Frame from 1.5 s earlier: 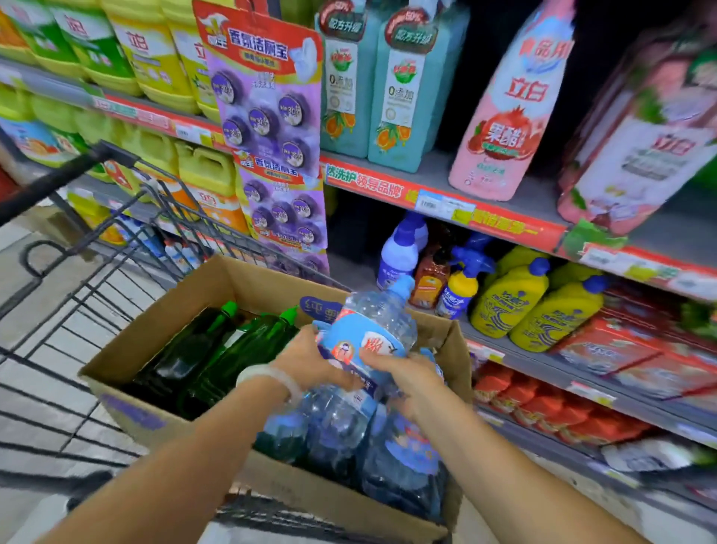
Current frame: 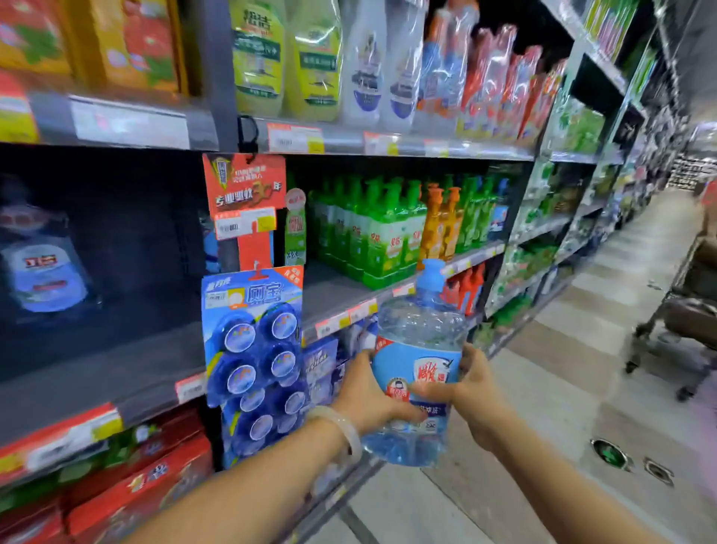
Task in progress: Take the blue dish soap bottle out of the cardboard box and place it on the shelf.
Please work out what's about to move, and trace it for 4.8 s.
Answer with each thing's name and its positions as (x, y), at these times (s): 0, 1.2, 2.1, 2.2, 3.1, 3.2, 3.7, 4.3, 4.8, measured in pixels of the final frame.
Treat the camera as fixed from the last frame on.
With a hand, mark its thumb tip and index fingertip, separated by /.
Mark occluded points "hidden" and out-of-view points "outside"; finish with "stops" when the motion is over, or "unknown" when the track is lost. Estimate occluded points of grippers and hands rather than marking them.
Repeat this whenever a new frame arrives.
round clear blue pump soap bottle: (414, 370) (309, 238) (288, 246) stops
left hand: (422, 415)/(388, 358) (312, 287)/(267, 274) (287, 300)/(256, 298) (287, 303)/(250, 290) (344, 427)/(311, 418) (309, 504)/(256, 474) unknown
right hand: (408, 401)/(435, 353) (311, 281)/(300, 249) (285, 303)/(276, 259) (285, 303)/(277, 260) (335, 434)/(320, 422) (311, 505)/(296, 494) unknown

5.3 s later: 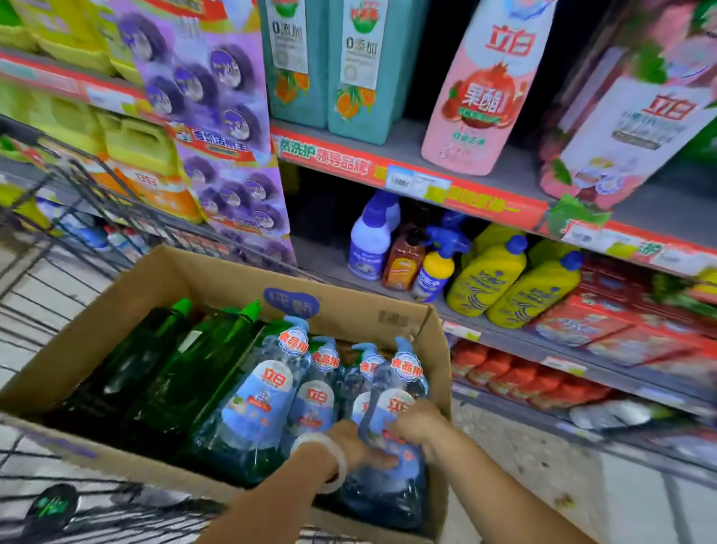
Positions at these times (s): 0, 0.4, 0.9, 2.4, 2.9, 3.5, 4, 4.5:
flat blue dish soap pump bottle: (390, 432) (378, 425) (603, 393) outside outside outside outside outside
left hand: (404, 465)/(379, 451) (380, 477)/(359, 440) (616, 503)/(597, 435) outside outside outside outside outside
right hand: (383, 425)/(398, 417) (361, 442)/(394, 411) (612, 458)/(626, 387) outside outside outside outside outside

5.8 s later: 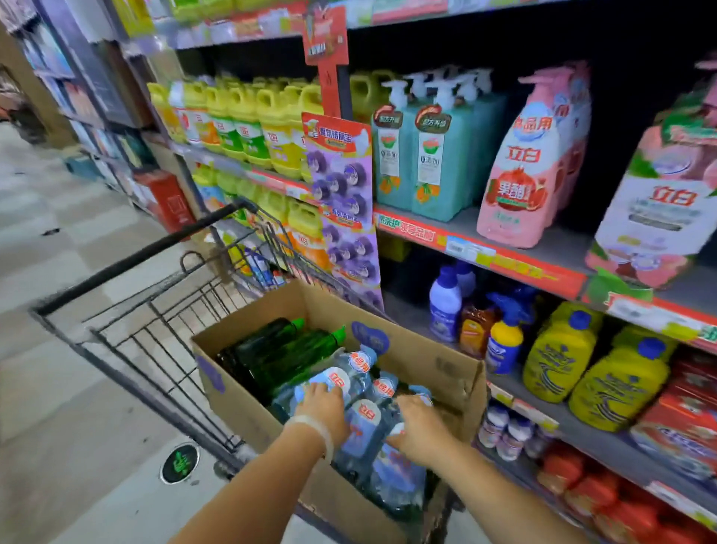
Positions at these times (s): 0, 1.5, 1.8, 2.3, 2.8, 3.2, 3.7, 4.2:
flat blue dish soap pump bottle: (325, 385) (450, 325) outside outside outside outside outside outside
left hand: (351, 421)/(334, 390) (439, 369)/(431, 328) outside/(699, 380) outside outside outside outside outside
right hand: (383, 433)/(393, 409) (433, 351)/(458, 340) (715, 438)/outside outside outside outside outside outside

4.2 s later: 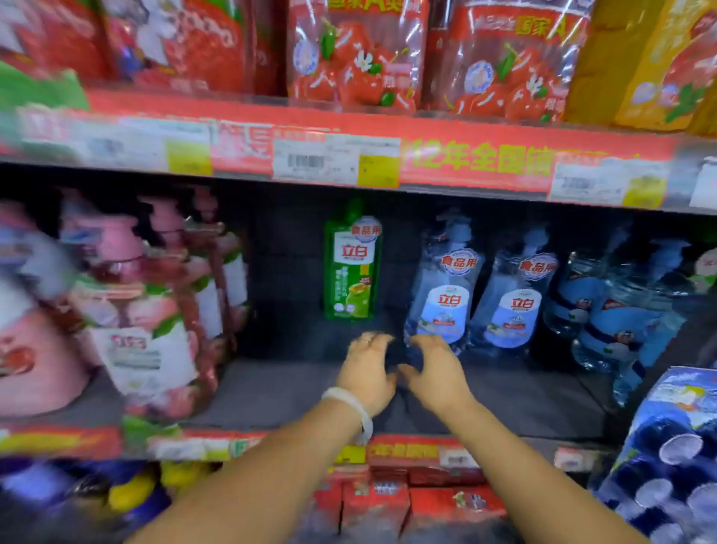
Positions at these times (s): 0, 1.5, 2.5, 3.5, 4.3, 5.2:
flat blue dish soap pump bottle: hidden outside outside outside (567, 358) (569, 374)
left hand: (396, 363)/(389, 328) outside outside outside (556, 404)/(509, 343) (506, 433)/(486, 392)
right hand: (401, 365)/(407, 339) outside outside outside (543, 388)/(566, 349) (518, 443)/(526, 409)

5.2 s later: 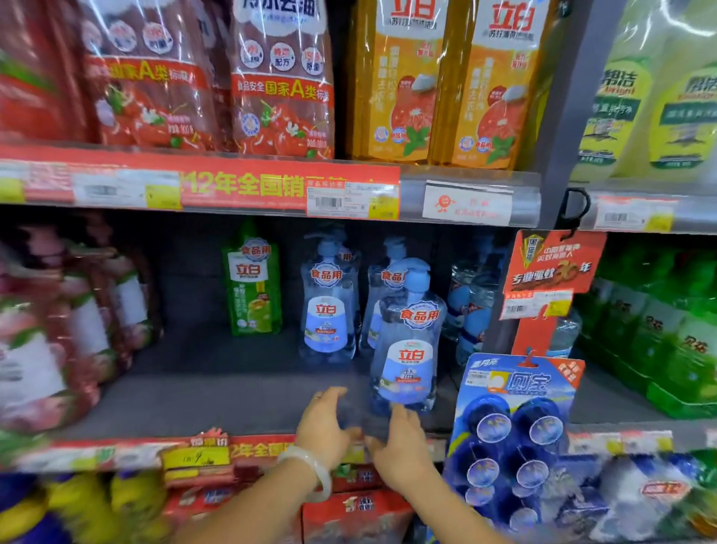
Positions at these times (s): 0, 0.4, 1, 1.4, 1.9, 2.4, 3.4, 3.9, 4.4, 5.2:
flat blue dish soap pump bottle: outside outside outside outside outside outside outside (293, 366) (325, 353) (338, 346)
left hand: (357, 426)/(348, 390) outside outside outside outside outside outside (277, 448)/(252, 381) (315, 394)/(294, 349) (331, 390)/(310, 345)
right hand: (365, 434)/(383, 404) outside outside outside outside outside outside (250, 433)/(303, 382) (303, 383)/(339, 351) (370, 363)/(445, 344)

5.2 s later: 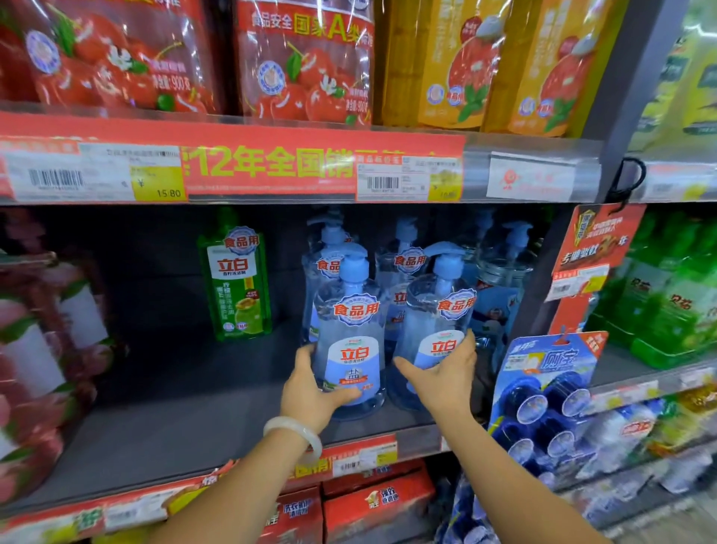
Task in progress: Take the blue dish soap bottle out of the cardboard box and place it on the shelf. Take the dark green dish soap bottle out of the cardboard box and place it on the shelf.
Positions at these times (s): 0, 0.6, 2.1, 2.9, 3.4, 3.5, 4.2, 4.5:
flat blue dish soap pump bottle: (435, 337) (441, 340) hidden hidden hidden hidden (450, 400) (450, 400)
flat blue dish soap pump bottle: (351, 342) (360, 357) hidden hidden hidden hidden (350, 402) (350, 402)
left hand: (358, 393)/(324, 346) (357, 413)/(313, 355) unknown
right hand: (394, 357)/(467, 328) (400, 388)/(467, 367) unknown

